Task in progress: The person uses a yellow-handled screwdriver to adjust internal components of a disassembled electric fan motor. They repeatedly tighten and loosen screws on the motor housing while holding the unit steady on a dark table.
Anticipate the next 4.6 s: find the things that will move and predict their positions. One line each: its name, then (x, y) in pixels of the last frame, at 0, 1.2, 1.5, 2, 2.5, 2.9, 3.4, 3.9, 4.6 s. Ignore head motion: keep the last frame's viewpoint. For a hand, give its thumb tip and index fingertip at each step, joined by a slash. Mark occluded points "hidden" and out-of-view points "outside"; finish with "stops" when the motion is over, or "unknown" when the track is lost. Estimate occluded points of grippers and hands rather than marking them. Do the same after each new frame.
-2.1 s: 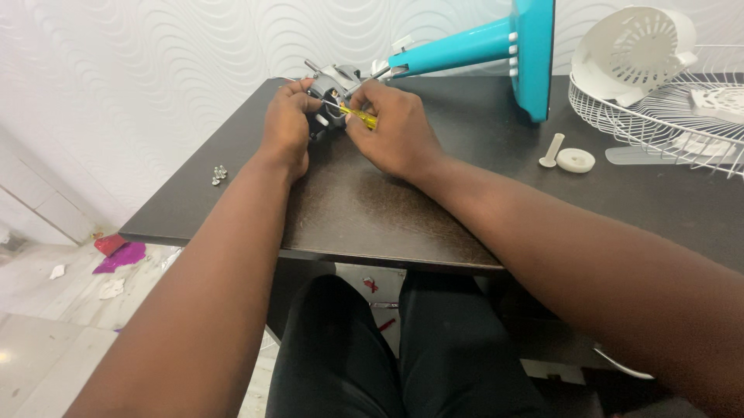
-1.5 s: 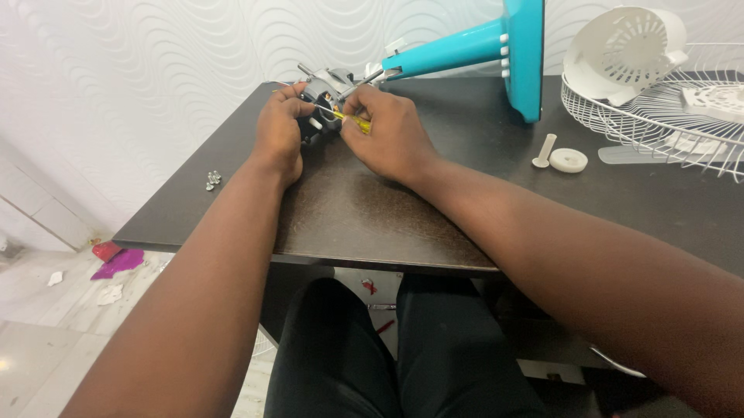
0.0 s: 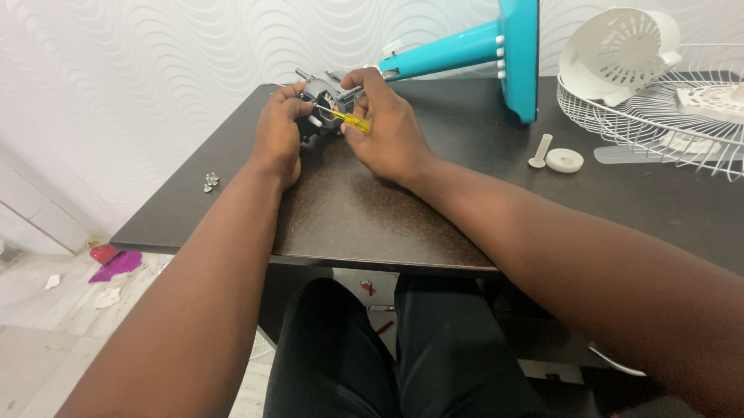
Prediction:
yellow-handled screwdriver: (345, 117) (342, 119) (344, 119) (343, 120) (351, 117) (355, 107) (356, 104) (363, 84) (366, 88)
left hand: (305, 107)/(310, 86) (307, 107)/(313, 85) (308, 107)/(313, 85) (306, 107)/(312, 85) (310, 108)/(312, 86) (306, 111)/(303, 84) (308, 111)/(309, 83) (329, 120)/(322, 83) (316, 109)/(306, 97)
right hand: (346, 126)/(347, 85) (344, 125)/(345, 85) (340, 123)/(347, 85) (340, 129)/(345, 95) (347, 124)/(357, 108) (353, 114)/(351, 99) (350, 110)/(351, 90) (351, 89)/(352, 84) (357, 93)/(354, 86)

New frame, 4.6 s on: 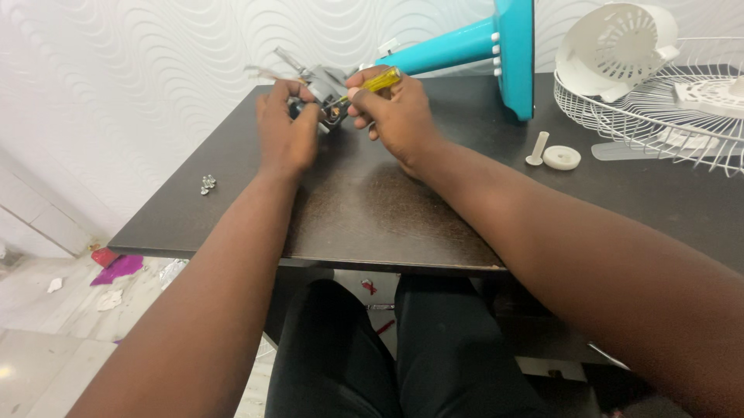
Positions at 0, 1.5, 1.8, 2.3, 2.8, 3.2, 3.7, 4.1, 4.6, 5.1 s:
yellow-handled screwdriver: (364, 89) (345, 112) (353, 113) (345, 116) (347, 115) (346, 117) (348, 118) (365, 111) (374, 107) (351, 73)
electric fan motor: (321, 96) (322, 104) (322, 104) (322, 105) (323, 105) (325, 106) (327, 106) (332, 109) (332, 108) (339, 107)
left hand: (315, 110)/(305, 98) (287, 101)/(302, 105) (290, 100)/(304, 101) (292, 98)/(305, 102) (292, 103)/(298, 98) (295, 101)/(307, 106) (300, 101)/(314, 104) (306, 100)/(318, 102) (331, 115)/(314, 99) (338, 121)/(322, 100)
right hand: (355, 94)/(352, 88) (356, 106)/(357, 133) (351, 120)/(361, 121) (353, 113)/(358, 117) (355, 109)/(354, 99) (349, 111)/(355, 94) (350, 117)/(349, 116) (357, 117)/(360, 108) (360, 87)/(352, 74) (357, 75)/(351, 84)

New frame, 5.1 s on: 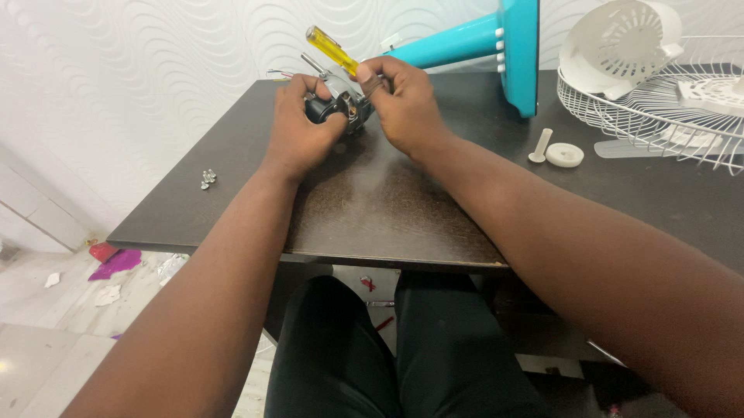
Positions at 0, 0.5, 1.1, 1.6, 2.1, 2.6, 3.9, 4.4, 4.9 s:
yellow-handled screwdriver: (352, 67) (378, 82) (377, 84) (370, 75) (372, 73) (379, 88) (369, 91) (363, 95) (359, 93)
left hand: (339, 116)/(322, 94) (341, 118)/(326, 98) (344, 118)/(328, 97) (342, 120)/(331, 104) (344, 122)/(333, 104) (330, 106)/(321, 98) (314, 96)/(313, 92) (309, 90)/(311, 93) (308, 87)/(309, 88)
right hand: (358, 69)/(352, 79) (350, 85)/(348, 91) (348, 93)/(358, 93) (348, 91)/(355, 93) (348, 90)/(357, 85) (350, 97)/(354, 97) (351, 92)/(358, 90) (354, 83)/(362, 104) (349, 104)/(354, 95)

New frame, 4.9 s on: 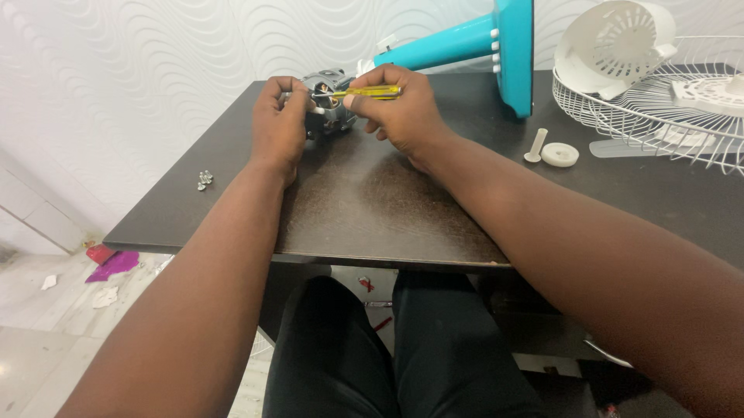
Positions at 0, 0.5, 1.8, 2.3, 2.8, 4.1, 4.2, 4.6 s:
yellow-handled screwdriver: (357, 92) (355, 96) (350, 104) (351, 104) (351, 107) (348, 111) (349, 112) (351, 91)
left hand: (305, 86)/(306, 87) (300, 89)/(300, 86) (305, 87)/(308, 89) (308, 92)/(310, 91) (305, 95)/(309, 92) (304, 96)/(310, 95) (306, 94)/(311, 94) (312, 100)/(312, 93)
right hand: (347, 102)/(352, 94) (349, 103)/(352, 93) (352, 116)/(355, 77) (353, 114)/(354, 75) (350, 117)/(355, 79) (353, 122)/(349, 88) (350, 118)/(352, 89) (359, 97)/(363, 87)

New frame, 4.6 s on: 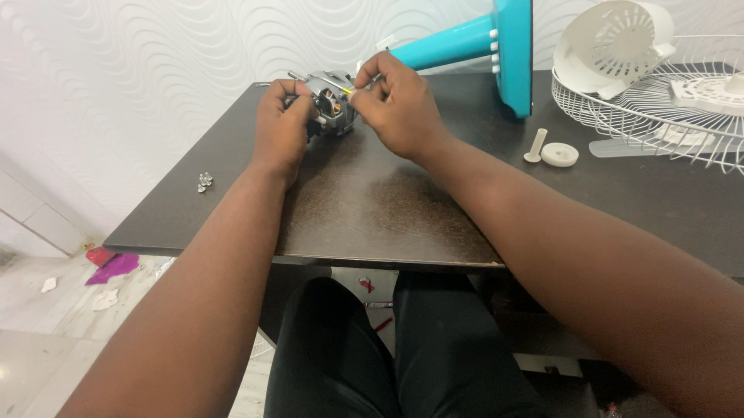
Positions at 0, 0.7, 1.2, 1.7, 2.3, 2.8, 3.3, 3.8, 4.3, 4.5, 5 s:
yellow-handled screwdriver: (348, 92) (369, 74) (365, 78) (362, 80) (361, 75) (362, 76) (362, 76) (362, 76) (362, 76) (359, 76) (365, 80)
left hand: (309, 101)/(309, 94) (324, 115)/(307, 96) (326, 111)/(310, 92) (328, 114)/(313, 98) (336, 114)/(318, 102) (333, 112)/(317, 99) (333, 113)/(317, 99) (335, 111)/(318, 100) (333, 113)/(317, 99) (334, 116)/(319, 101) (325, 109)/(312, 98)
right hand: (356, 98)/(360, 88) (357, 72)/(358, 72) (350, 79)/(350, 81) (342, 83)/(347, 90) (346, 74)/(345, 74) (346, 76)/(343, 76) (346, 77)/(343, 76) (347, 78)/(343, 77) stops

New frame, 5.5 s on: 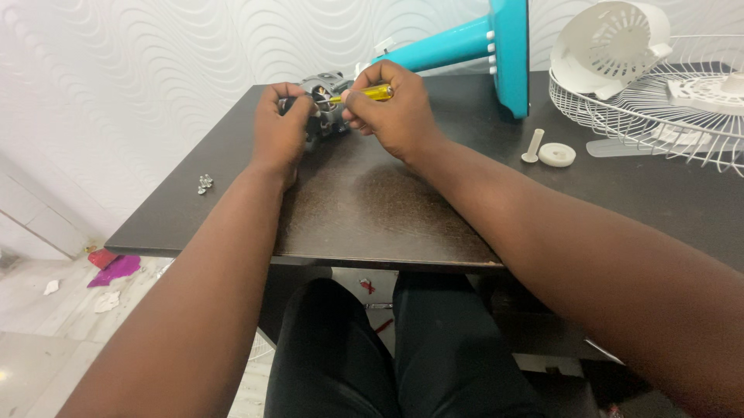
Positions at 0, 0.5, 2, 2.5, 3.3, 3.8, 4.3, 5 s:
left hand: (310, 103)/(301, 91) (308, 103)/(300, 92) (308, 104)/(301, 93) (310, 106)/(302, 93) (331, 124)/(306, 92) (330, 119)/(307, 94) (334, 118)/(307, 92) (336, 118)/(307, 94)
right hand: (347, 94)/(353, 92) (345, 96)/(353, 92) (350, 104)/(354, 64) (347, 105)/(352, 70) (353, 92)/(358, 80) (345, 103)/(354, 75) (345, 104)/(353, 78) (351, 117)/(349, 86)

